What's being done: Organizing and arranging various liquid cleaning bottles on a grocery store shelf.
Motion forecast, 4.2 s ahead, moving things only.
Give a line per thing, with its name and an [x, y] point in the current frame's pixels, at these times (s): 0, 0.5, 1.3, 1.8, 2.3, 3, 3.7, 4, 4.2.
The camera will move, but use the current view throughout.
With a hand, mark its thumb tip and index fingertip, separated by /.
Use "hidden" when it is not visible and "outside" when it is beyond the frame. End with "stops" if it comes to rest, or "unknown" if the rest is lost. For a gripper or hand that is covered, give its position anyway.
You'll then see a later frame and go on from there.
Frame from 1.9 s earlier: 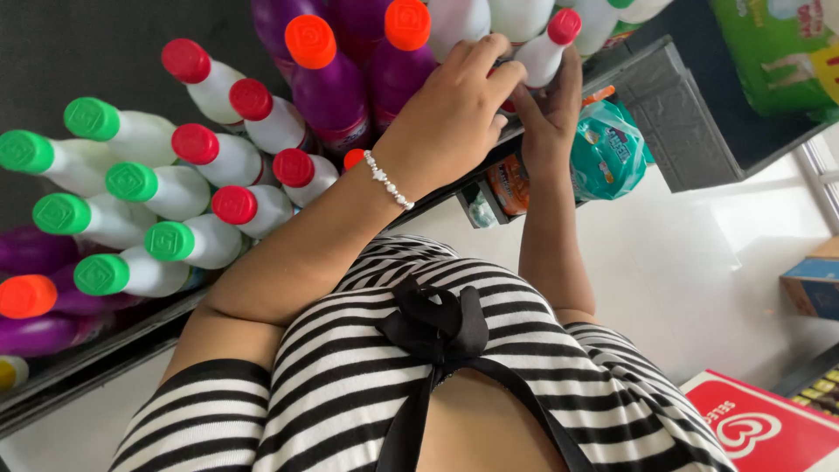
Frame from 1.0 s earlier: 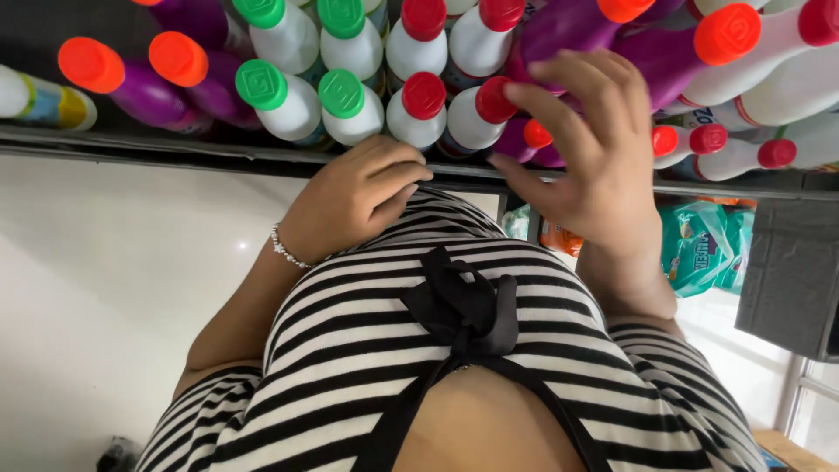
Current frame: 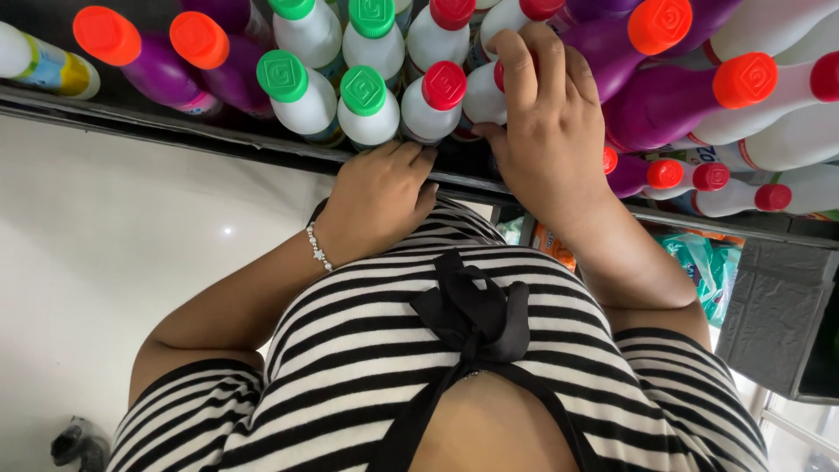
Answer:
white bottle with green cap: [304, 101] [304, 101] [304, 101] [304, 101] [304, 101] [304, 101] [355, 115] [357, 106] [360, 97]
white bottle with green cap: [368, 110] [368, 110] [368, 110] [368, 110] [368, 110] [368, 110] [406, 118] [410, 112] [411, 103]
white bottle with green cap: [308, 29] [308, 29] [308, 29] [308, 29] [308, 29] [308, 29] [308, 29] [308, 29] outside
white bottle with green cap: [374, 38] [374, 38] [374, 38] [374, 38] [374, 38] [374, 38] [374, 38] [374, 38] [415, 19]
left hand: [433, 193]/[430, 160] [421, 196]/[419, 156] [20, 98]/outside unknown
right hand: [482, 129]/[499, 48] [462, 142]/[485, 35] [319, 246]/[309, 242] [301, 247]/[296, 243] [317, 237]/[310, 231] [377, 205]/[367, 202] [397, 160]/[387, 74] [404, 147]/[398, 67] [405, 141]/[402, 53]

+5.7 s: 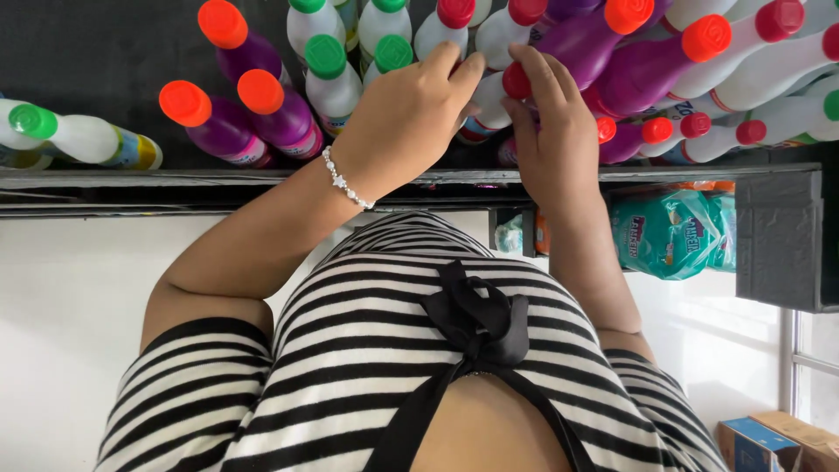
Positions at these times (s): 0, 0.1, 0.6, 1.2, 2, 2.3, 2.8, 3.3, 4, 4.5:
white bottle with red cap: hidden hidden hidden [365, 157] [68, 105] [111, 101] [81, 124] stops
white bottle with red cap: [492, 102] [492, 106] [456, 139] [448, 136] outside [127, 83] [130, 142] stops
bunch of three white bottles with red caps: [475, 29] [475, 29] [475, 29] [475, 29] [475, 29] [475, 29] [475, 29] [475, 29] [475, 29] [470, 68]
purple bottle with orange cap: [219, 127] [219, 127] [219, 127] [219, 127] [219, 127] [219, 127] [219, 127] [224, 159] [486, 154] [433, 175]
purple bottle with orange cap: [282, 115] [282, 115] [282, 115] [282, 115] [282, 115] [282, 115] [282, 115] [361, 139] [510, 140] [485, 183]
left hand: [466, 105]/[478, 58] [469, 114]/[479, 68] [420, 146]/[433, 108] [356, 150]/[364, 115] [54, 56]/outside [122, 75]/[67, 37] [230, 143]/[171, 79] [222, 146]/[160, 109] [485, 151]/[491, 117] [489, 100]/[508, 29]
right hand: [509, 99]/[518, 45] [508, 105]/[515, 53] [463, 150]/[464, 97] [455, 135]/[451, 93] outside [130, 38]/[55, 1] [245, 89]/[184, 24] [386, 158]/[391, 91] [507, 139]/[529, 89] [510, 130]/[516, 125]

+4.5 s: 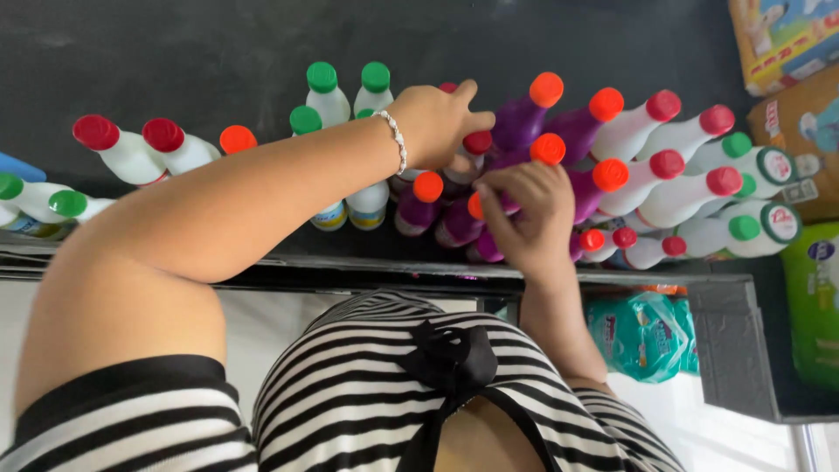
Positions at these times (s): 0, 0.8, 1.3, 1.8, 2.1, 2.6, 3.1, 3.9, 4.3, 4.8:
bunch of three white bottles with red caps: [452, 147] [316, 114] [239, 95] [224, 90] [226, 91] [215, 76] stops
purple bottle with orange cap: [418, 206] [418, 206] [418, 206] [418, 206] [418, 206] [445, 203] [438, 188] [440, 124] stops
purple bottle with orange cap: [463, 220] [463, 220] [463, 220] [463, 220] [463, 220] [478, 200] [464, 133] [478, 124] stops
purple bottle with orange cap: [239, 142] [239, 142] [239, 142] [239, 142] [239, 142] [239, 142] [239, 142] [272, 151] [287, 155] [480, 165]
right hand: [482, 187]/[486, 183] [457, 227]/[456, 220] [473, 219]/[469, 208] [479, 229]/[480, 195] [482, 221]/[483, 182] [489, 201]/[480, 163] [488, 135]/[468, 111] [497, 157]/[478, 127] [590, 238]/[578, 232] [554, 264]/[542, 257]

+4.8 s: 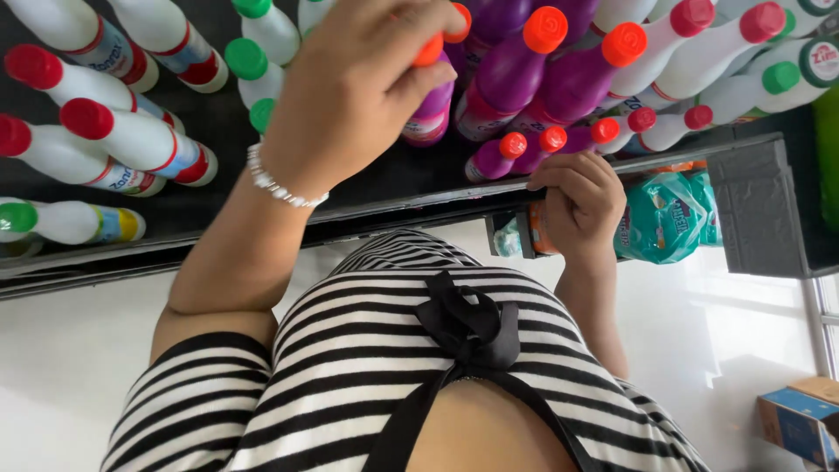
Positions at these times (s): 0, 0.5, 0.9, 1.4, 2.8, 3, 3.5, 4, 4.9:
purple bottle with orange cap: [427, 94] [448, 118] [428, 121] [423, 121] [396, 88] stops
white bottle with green cap: [266, 118] [266, 118] [266, 118] [266, 118] [266, 118] [266, 118] [266, 118] [266, 118] [208, 84]
pair of white bottles with green caps: [747, 79] [747, 79] [747, 79] [747, 79] [747, 79] [730, 59] [760, 85] [602, 72] [252, 153]
left hand: [443, 69]/[445, 31] [460, 104]/[468, 89] [435, 99]/[444, 92] [426, 114]/[437, 93] [485, 138]/[489, 131] [479, 140]/[485, 133] [459, 147]/[466, 137] [268, 138]/[237, 106] [309, 185]/[249, 126]
right hand: [553, 188]/[538, 183] [554, 200]/[544, 197] [545, 199]/[531, 195] [533, 200]/[520, 194] [743, 82]/[795, 51] [703, 55]/[757, 17] [837, 42]/outside [622, 20]/outside [259, 118]/[244, 84]

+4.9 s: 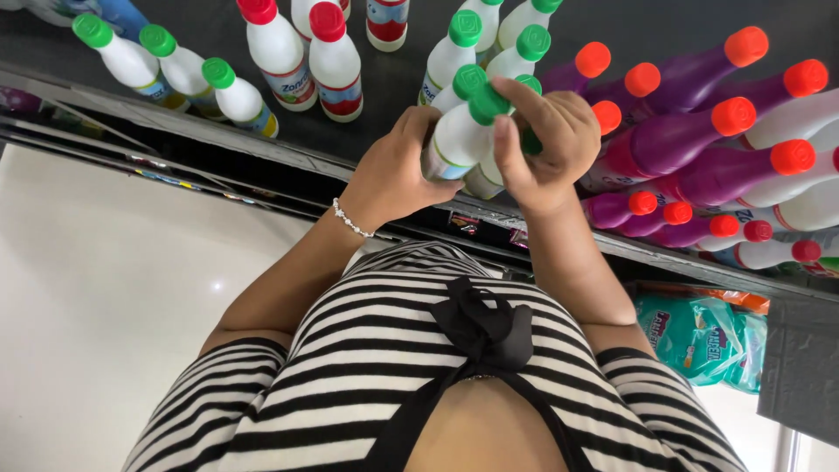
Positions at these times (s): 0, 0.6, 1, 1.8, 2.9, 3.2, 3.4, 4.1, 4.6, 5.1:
white bottle with green cap: [425, 75] [404, 46] [426, 45] stops
white bottle with green cap: [518, 132] [518, 132] [536, 103] [555, 74] stops
white bottle with green cap: [452, 55] [452, 55] [501, 54] [487, 52] stops
white bottle with green cap: [519, 58] [519, 58] [556, 55] [585, 30] stops
white bottle with green cap: [527, 18] [527, 18] [565, 12] outside stops
pair of white bottles with green caps: [475, 142] [486, 154] [489, 139] [486, 107] hidden hidden [498, 100] stops
white bottle with green cap: [831, 173] [831, 173] [831, 173] [831, 173] [831, 173] outside outside [565, 132] [475, 145] [497, 125]
left hand: [461, 185]/[442, 118] [454, 184]/[432, 86] [457, 182]/[448, 86] [469, 141]/[459, 69] [619, 234]/[638, 236] [593, 223]/[609, 226] [648, 228]/[683, 233] [547, 199]/[551, 112] [479, 177]/[479, 120] [482, 163]/[488, 145]
right hand: [490, 118]/[501, 89] [482, 190]/[548, 128] [481, 190]/[507, 142] [490, 176]/[545, 122] [801, 179]/outside outside outside [662, 190]/[675, 149] [482, 200]/[477, 194] [490, 202]/[483, 196]

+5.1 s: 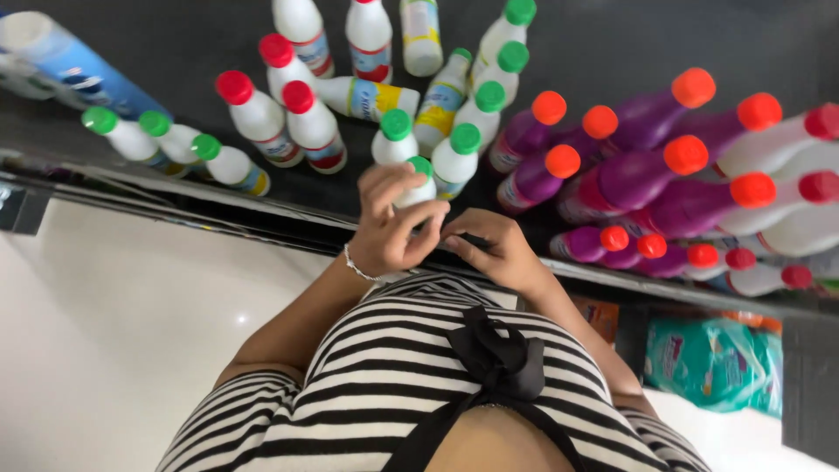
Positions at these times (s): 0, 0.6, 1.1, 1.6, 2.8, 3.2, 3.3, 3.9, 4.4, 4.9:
white bottle with green cap: [414, 187] [515, 185] stops
white and green Zim cleanser can: outside outside outside outside outside outside outside outside [808, 198] outside
left hand: [436, 209]/[434, 195] [521, 249]/[530, 250] [633, 259]/[641, 264] [610, 263]/[621, 263] [607, 258]/[613, 258] [605, 259]/[614, 260] [606, 258]/[616, 259] [600, 254]/[609, 252] [619, 230]/[632, 230] [536, 173]/[547, 134]
right hand: [452, 243]/[446, 237] [517, 269]/[513, 258] [791, 292]/outside [748, 259]/[837, 277] [749, 275]/outside [803, 252]/outside [815, 253]/outside outside outside/[823, 213] [754, 297]/[743, 290]

